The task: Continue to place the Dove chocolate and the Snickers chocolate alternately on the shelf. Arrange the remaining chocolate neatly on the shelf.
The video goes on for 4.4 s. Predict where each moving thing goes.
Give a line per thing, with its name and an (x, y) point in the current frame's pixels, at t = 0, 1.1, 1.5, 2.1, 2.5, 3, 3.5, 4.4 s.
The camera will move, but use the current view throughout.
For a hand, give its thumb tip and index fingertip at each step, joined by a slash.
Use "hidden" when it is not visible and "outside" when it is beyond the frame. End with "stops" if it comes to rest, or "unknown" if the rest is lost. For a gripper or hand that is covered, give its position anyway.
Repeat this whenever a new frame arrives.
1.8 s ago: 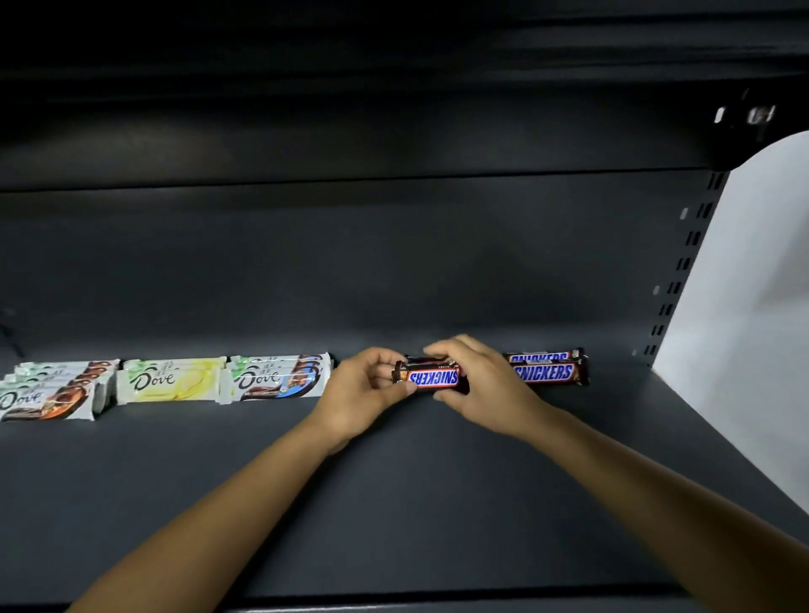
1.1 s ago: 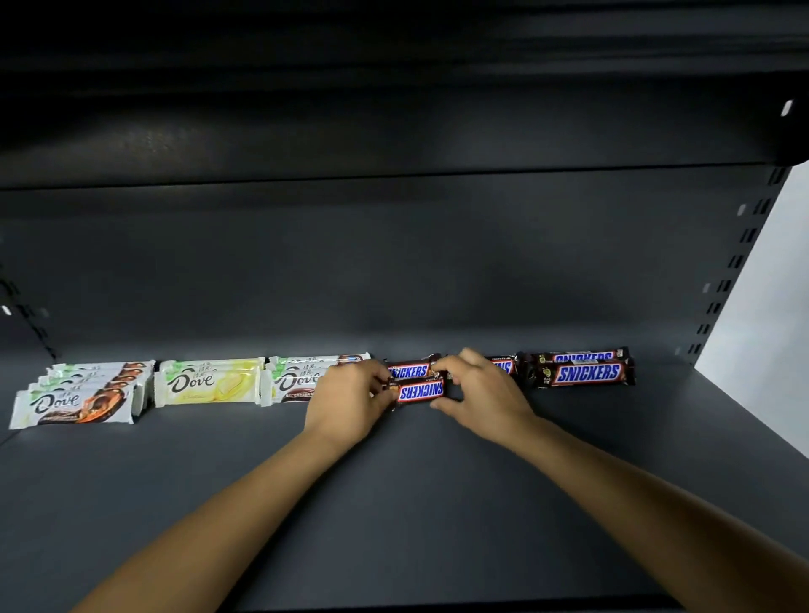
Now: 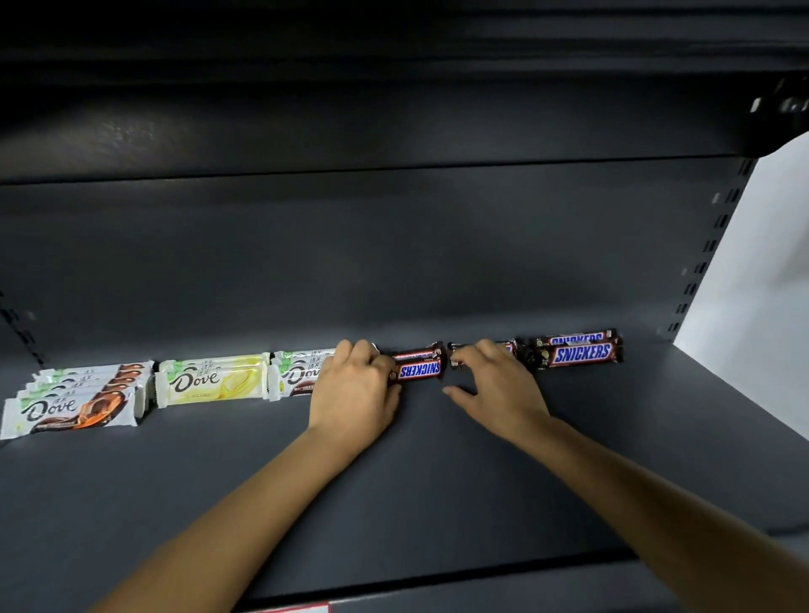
yellow Dove bar: hidden outside outside outside outside outside (361, 594) (145, 416)
small Snickers bar: hidden outside outside outside outside outside (474, 579) (243, 409)
left hand: (393, 397)/(383, 378) outside outside outside outside outside outside/(346, 532) (166, 457)/(152, 413)
right hand: (443, 384)/(449, 351) outside outside outside outside outside (459, 600)/(464, 529) (236, 428)/(210, 387)

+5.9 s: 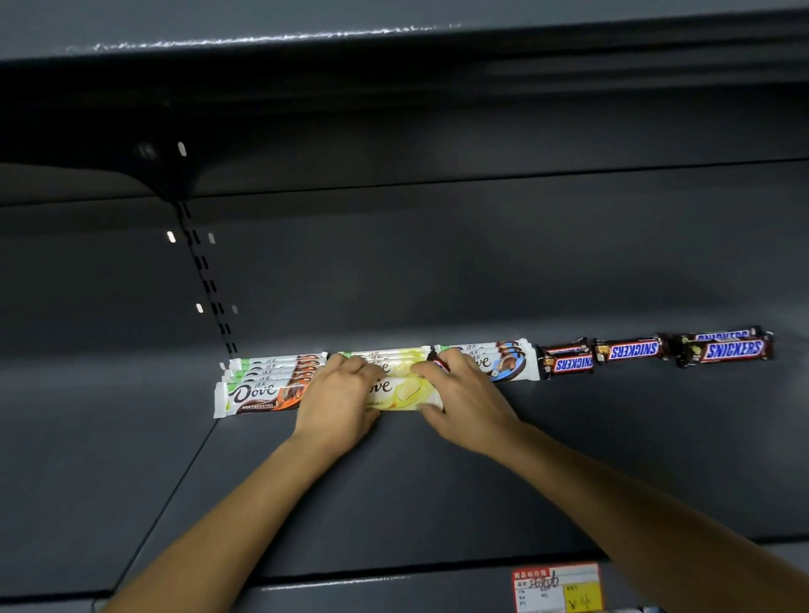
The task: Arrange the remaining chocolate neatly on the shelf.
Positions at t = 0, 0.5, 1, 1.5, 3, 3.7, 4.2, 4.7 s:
small Snickers bar: (437, 363) (451, 375) (462, 381) (493, 398) (594, 386) (563, 373) (564, 373) (579, 372)
left hand: (377, 409)/(383, 371) (381, 393)/(383, 353) (376, 390)/(373, 358) (380, 395)/(376, 358) (582, 403)/(583, 376) (556, 375)/(551, 351) (555, 385)/(552, 357) (578, 387)/(566, 365)
right hand: (423, 402)/(412, 364) (452, 387)/(449, 352) (459, 393)/(458, 362) (500, 413)/(486, 383) (624, 396)/(614, 371) (593, 374)/(586, 349) (594, 376)/(588, 349) (612, 371)/(613, 345)

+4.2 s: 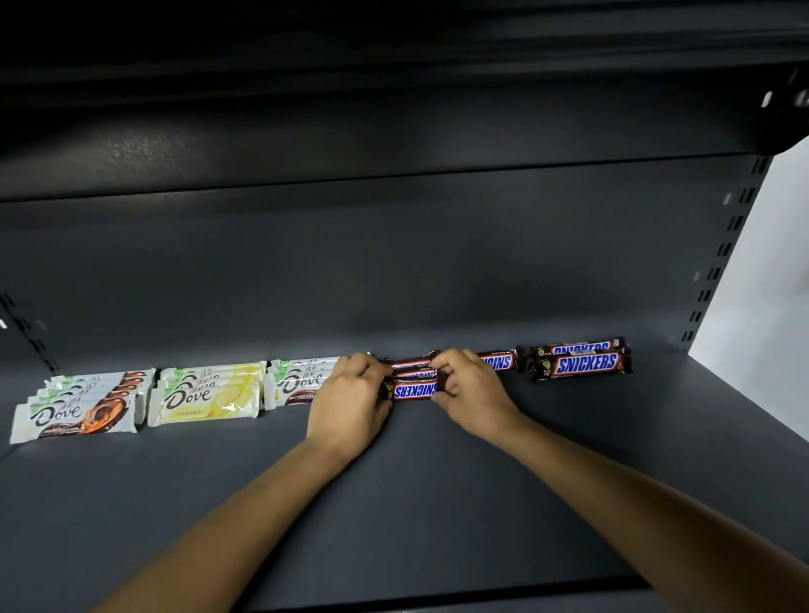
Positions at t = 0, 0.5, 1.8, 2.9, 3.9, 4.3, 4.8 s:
large Snickers bar: outside outside outside outside outside (545, 481) (530, 415)
small Snickers bar: hidden hidden outside outside outside (579, 438) (585, 388)
left hand: (387, 404)/(388, 374) (392, 409)/(390, 384) outside outside outside/(484, 605) (539, 493)/(544, 482) (536, 436)/(525, 415)
right hand: (433, 393)/(431, 365) (446, 390)/(452, 360) outside outside outside/(623, 587) (578, 466)/(590, 386) (556, 461)/(557, 408)

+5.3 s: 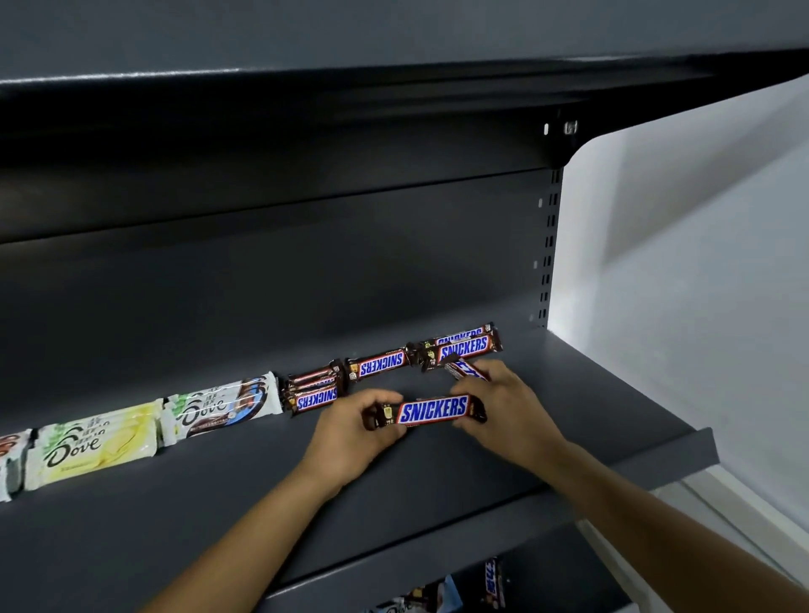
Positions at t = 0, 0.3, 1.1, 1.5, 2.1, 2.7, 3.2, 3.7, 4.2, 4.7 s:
large Snickers bar: (430, 411) (461, 368) (462, 360) stops
small Snickers bar: (466, 370) (489, 330) (490, 323) (471, 327) (377, 356) (334, 399) (313, 408) stops
left hand: (405, 431)/(407, 403) (441, 383)/(429, 363) (441, 367)/(433, 353) (442, 359)/(425, 331) (367, 364)/(362, 347) (316, 413)/(311, 408) (291, 411)/(282, 423) (291, 409)/(283, 422) (277, 418)/(270, 411) (326, 463)/(314, 430)
right hand: (451, 421)/(448, 388) (492, 369)/(481, 348) (492, 343)/(482, 336) (480, 338)/(471, 295) (392, 351)/(378, 349) (345, 416)/(327, 385) (334, 407)/(329, 383) (334, 406)/(332, 381) (349, 410)/(355, 378) (353, 459)/(358, 428)

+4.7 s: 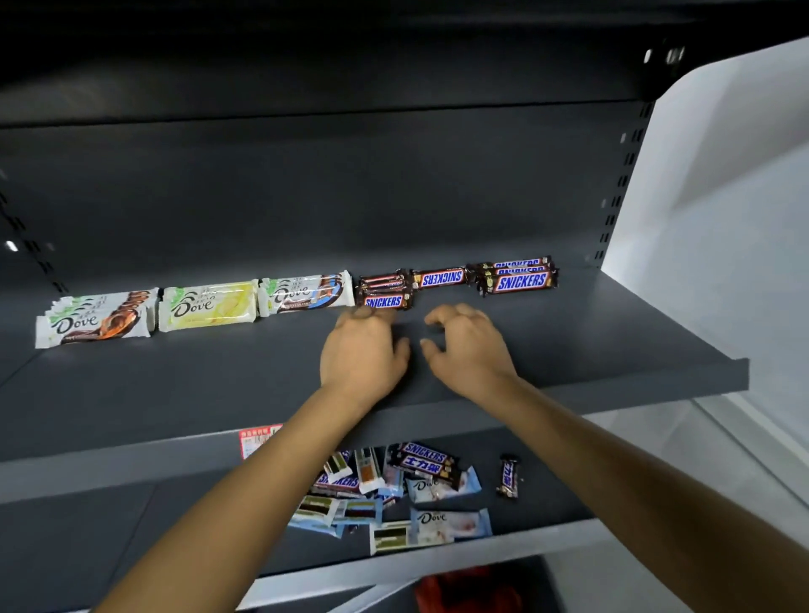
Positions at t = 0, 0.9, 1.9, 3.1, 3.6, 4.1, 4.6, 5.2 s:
yellow Dove bar: (398, 537) hidden (429, 535) (433, 449) (219, 363) (127, 341) (146, 329) (206, 327)
pink and blue Dove bar: (450, 525) (450, 525) (449, 494) (488, 437) (243, 347) (145, 313) (150, 308) (195, 290)
left hand: (405, 333)/(394, 310) (409, 534)/(414, 499) (409, 538)/(412, 504) (433, 489)/(410, 451) (168, 427)/(166, 369) (105, 364)/(102, 325) (135, 359)/(132, 315) (179, 366)/(190, 325)
right hand: (424, 336)/(428, 315) (468, 516)/(472, 503) (453, 513)/(460, 497) (475, 438)/(485, 387) (287, 366)/(307, 324) (191, 341)/(216, 289) (183, 328)/(187, 307) (223, 312)/(241, 295)

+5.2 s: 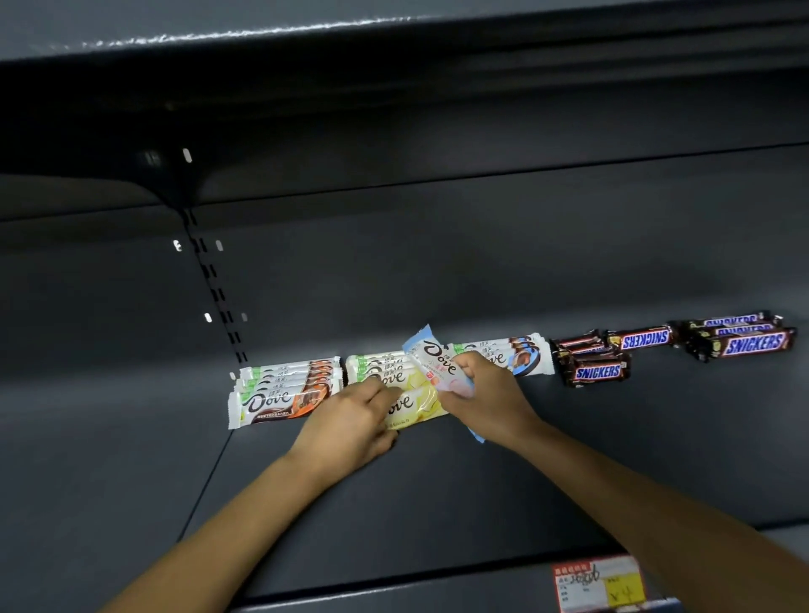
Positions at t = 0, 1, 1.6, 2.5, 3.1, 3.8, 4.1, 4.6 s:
yellow Dove bar: (399, 402) (407, 386) (405, 389) (410, 383) stops
pink and blue Dove bar: (444, 373) (461, 348) (450, 379) (253, 413) (156, 397) (177, 392) (178, 391) (139, 413)
left hand: (389, 453)/(398, 404) (376, 424)/(379, 386) (395, 423)/(387, 370) (252, 440)/(248, 398) (153, 414)/(152, 388) (173, 411)/(171, 386) (171, 420)/(170, 391) (276, 445)/(276, 419)
right hand: (440, 390)/(449, 368) (470, 365)/(469, 327) (464, 388)/(455, 347) (321, 417)/(317, 368) (236, 433)/(236, 414) (236, 437)/(237, 424) (249, 438)/(250, 420) (319, 462)/(322, 434)

